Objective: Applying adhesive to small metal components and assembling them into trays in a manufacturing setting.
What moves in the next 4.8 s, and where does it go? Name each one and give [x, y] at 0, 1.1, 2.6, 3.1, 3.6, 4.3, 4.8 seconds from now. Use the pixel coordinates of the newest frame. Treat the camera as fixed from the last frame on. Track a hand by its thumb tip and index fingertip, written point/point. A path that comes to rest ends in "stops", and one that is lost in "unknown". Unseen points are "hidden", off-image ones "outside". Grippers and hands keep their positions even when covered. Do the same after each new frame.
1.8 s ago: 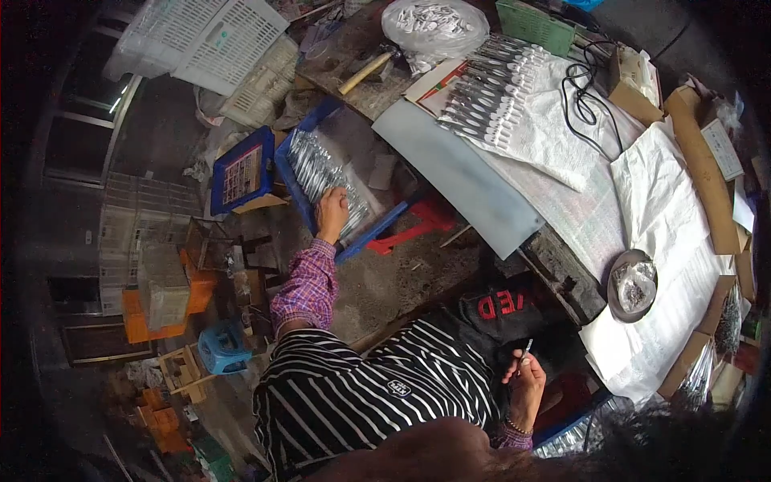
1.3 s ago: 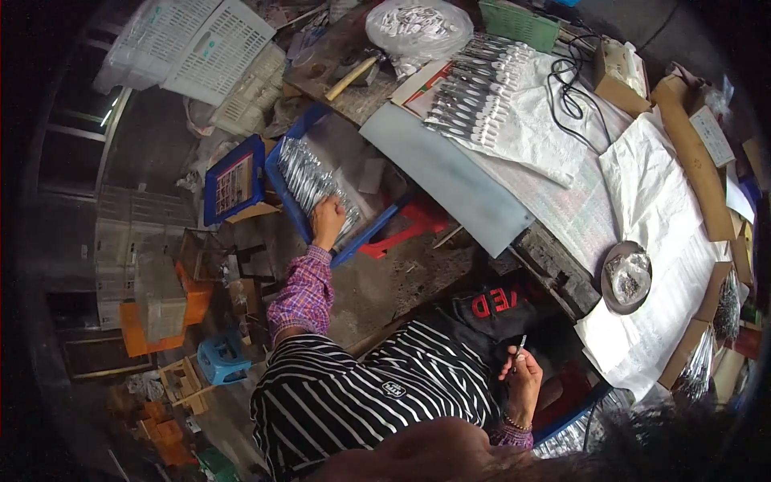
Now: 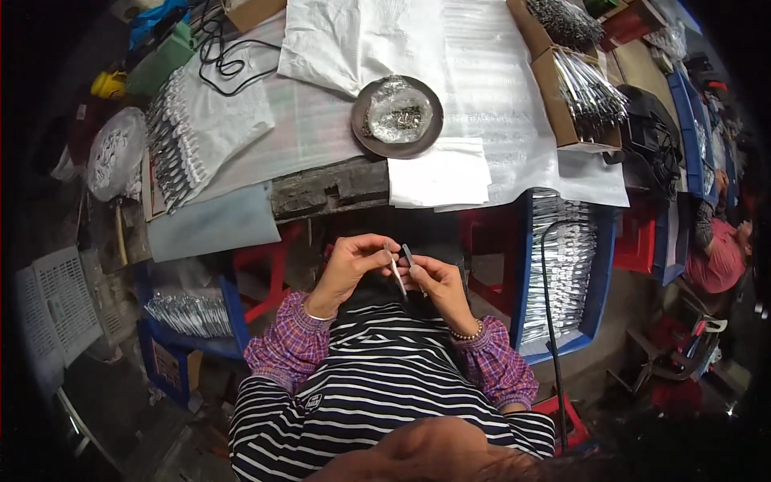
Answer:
silver metal handle piece: [410, 258] [408, 271] [412, 262] [394, 258] [385, 261] stops
slim silver metal lever piece: [396, 276] [408, 277] [412, 264] [394, 260] stops
left hand: [389, 254]/[396, 247] [398, 262]/[403, 257] [396, 260]/[403, 244] [120, 170]/[114, 161] [124, 178]/[122, 169] [114, 162]/[112, 157] [94, 159]/[94, 157]
right hand: [414, 267]/[401, 258] [408, 276]/[398, 264] [416, 274]/[414, 258] [397, 271]/[394, 258] stops

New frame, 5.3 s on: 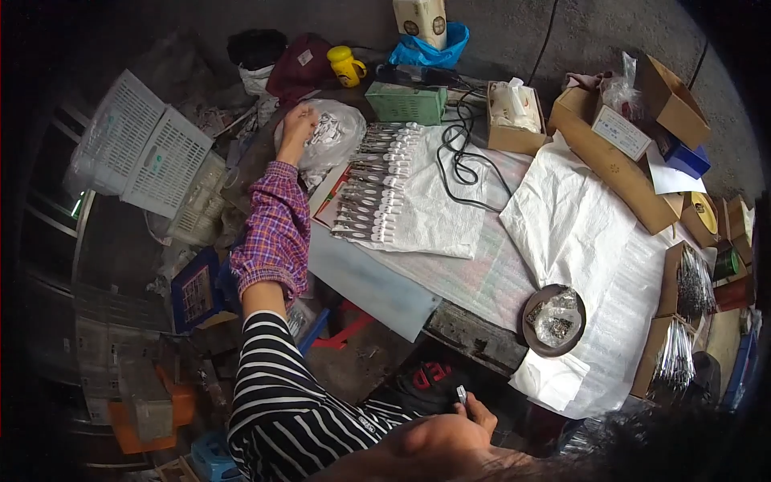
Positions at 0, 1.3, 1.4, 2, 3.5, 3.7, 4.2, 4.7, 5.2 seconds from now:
silver metal handle piece: [461, 395] [450, 388] [449, 387] hidden hidden hidden hidden hidden [314, 211]
clear plastic bag of white parts: [323, 133] [306, 127] [307, 126] [320, 128] [316, 135] [315, 133] [325, 137] stops
left hand: [313, 111]/[317, 111] [354, 114]/[350, 109] [355, 116]/[351, 109] [358, 108]/[357, 103] [299, 141]/[290, 120] [293, 148]/[288, 125] [295, 161]/[291, 134] [295, 166]/[286, 150] [310, 142]/[305, 129]
right hand: [460, 406]/[465, 396] [451, 400]/[458, 390] [450, 400]/[457, 390] [454, 397]/[462, 388] [336, 150]/[340, 141] [342, 149]/[344, 138] [356, 176]/[358, 166] [342, 170]/[346, 162] [332, 223]/[325, 215]

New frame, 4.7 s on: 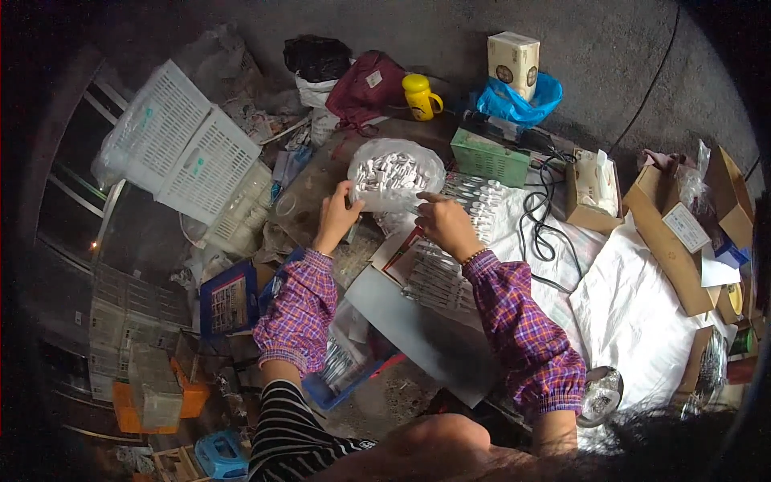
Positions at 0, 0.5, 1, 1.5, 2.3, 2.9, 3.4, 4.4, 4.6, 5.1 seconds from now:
silver metal handle piece: hidden [389, 272] [471, 411] [491, 436] [494, 440] [504, 438] [535, 454] [520, 461] stops
slim silver metal lever piece: hidden hidden [471, 412] [491, 438] [494, 442] [504, 440] [535, 455] hidden hidden hidden
small white plastic tip: hidden hidden [418, 203] [463, 249] [475, 235] [514, 335] [540, 430] [515, 453] [507, 458] [514, 455]
left hand: [361, 205]/[351, 184] [381, 182]/[375, 167] [413, 208]/[418, 196] [462, 250]/[465, 243] [471, 242]/[474, 233] [470, 246]/[470, 235] [536, 428]/[543, 424] [508, 454]/[521, 450] [501, 457]/[510, 454] [509, 455]/[519, 452]
right hand: [416, 224]/[421, 214] [408, 288]/[400, 277] [471, 424]/[476, 414] [488, 448]/[496, 438] [490, 452]/[498, 442] [500, 451]/[509, 441] [529, 465]/[541, 456] [514, 470]/[525, 462] [505, 472]/[514, 467] [509, 470]/[521, 465]

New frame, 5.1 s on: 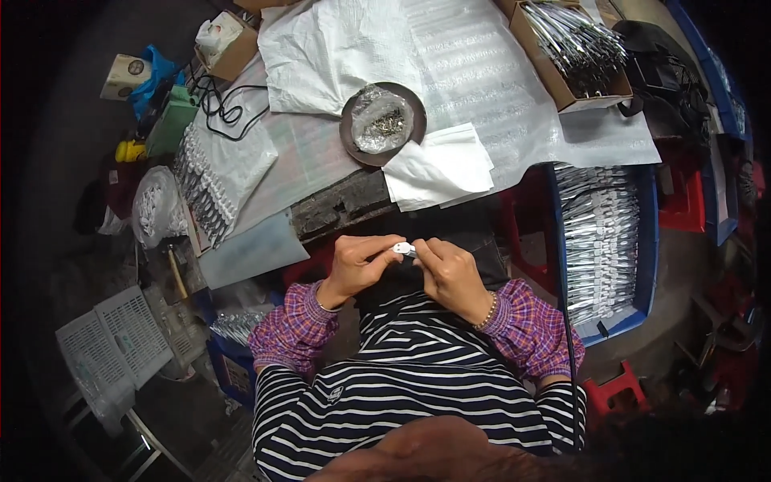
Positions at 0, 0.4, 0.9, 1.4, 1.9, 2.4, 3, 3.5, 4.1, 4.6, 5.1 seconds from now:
silver metal handle piece: [414, 253] [412, 253] [413, 261] [412, 268] [410, 275] [416, 267] [433, 250] [434, 242] [427, 247] stops
small white plastic tip: [402, 248] [400, 251] [398, 253] [394, 260] [393, 267] [400, 260] [419, 239] [426, 237] [420, 239] stops
left hand: [399, 253]/[405, 241] [395, 256]/[402, 244] [392, 259]/[399, 246] [369, 125]/[377, 108] [373, 124]/[375, 118] [370, 124]/[374, 119] [377, 155]/[381, 142] [418, 246]/[417, 227] [414, 243]/[411, 227] [416, 249]/[419, 223] [418, 247]/[419, 226]
right hand: [422, 264]/[420, 250] [421, 266]/[418, 249] [418, 270]/[413, 254] [408, 275]/[407, 266] [408, 278]/[404, 271] [413, 273]/[410, 266] [432, 254]/[429, 244] [437, 252]/[437, 238] [432, 256]/[430, 239] stops

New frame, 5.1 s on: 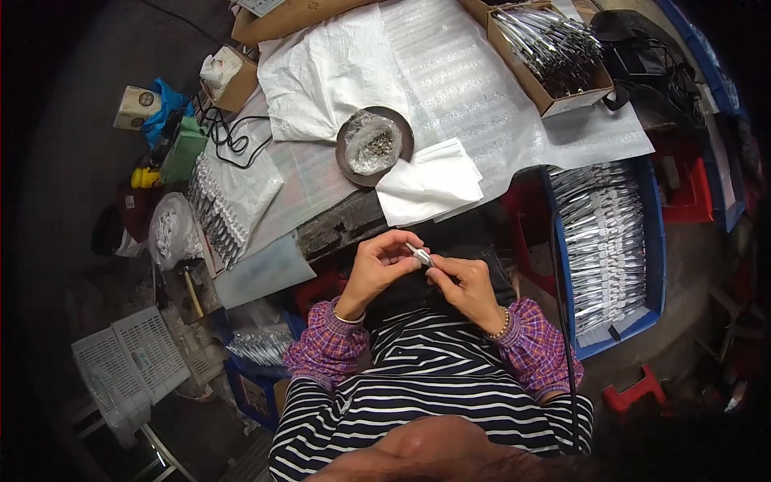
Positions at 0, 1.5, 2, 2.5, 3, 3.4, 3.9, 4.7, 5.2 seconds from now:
left hand: [419, 263]/[419, 242] [370, 152]/[373, 144] [414, 262]/[413, 253] [418, 261]/[411, 255] [418, 261]/[411, 259] [414, 261]/[408, 260] [414, 262]/[407, 261] [414, 263]/[409, 261] [418, 266]/[415, 242]

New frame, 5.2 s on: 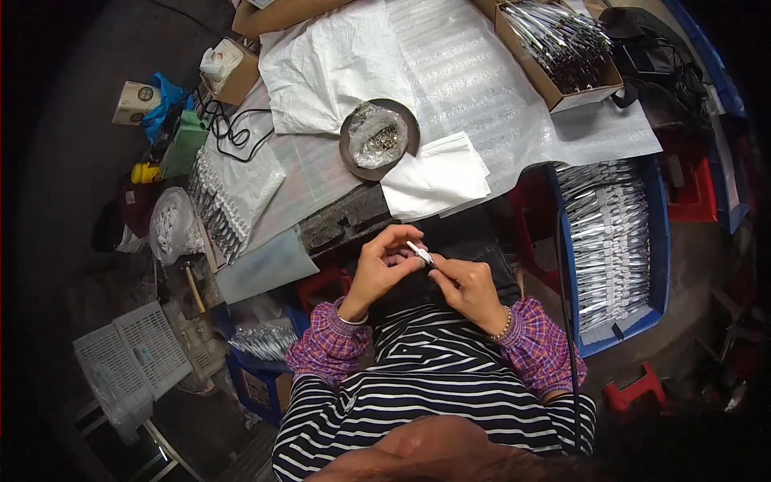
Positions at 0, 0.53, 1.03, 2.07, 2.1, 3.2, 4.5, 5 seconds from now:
silver metal handle piece: [432, 265] [434, 269] [443, 276] hidden hidden [217, 222] [218, 212] hidden
small white plastic tip: [422, 253] [422, 259] [433, 270] [436, 268] [437, 267] [225, 207] [228, 198] hidden
left hand: [422, 261]/[419, 237] [414, 255]/[421, 249] [427, 267]/[432, 259] [425, 267]/[430, 261] [426, 266]/[431, 261] [232, 210]/[226, 202] [226, 208]/[222, 199] [222, 217]/[218, 206]
right hand: [435, 274]/[431, 256] [434, 272]/[426, 264] [434, 274]/[426, 271] [432, 272]/[428, 276] [434, 271]/[430, 274] [454, 250]/[448, 245] [453, 243]/[450, 243] [523, 269]/[517, 262]

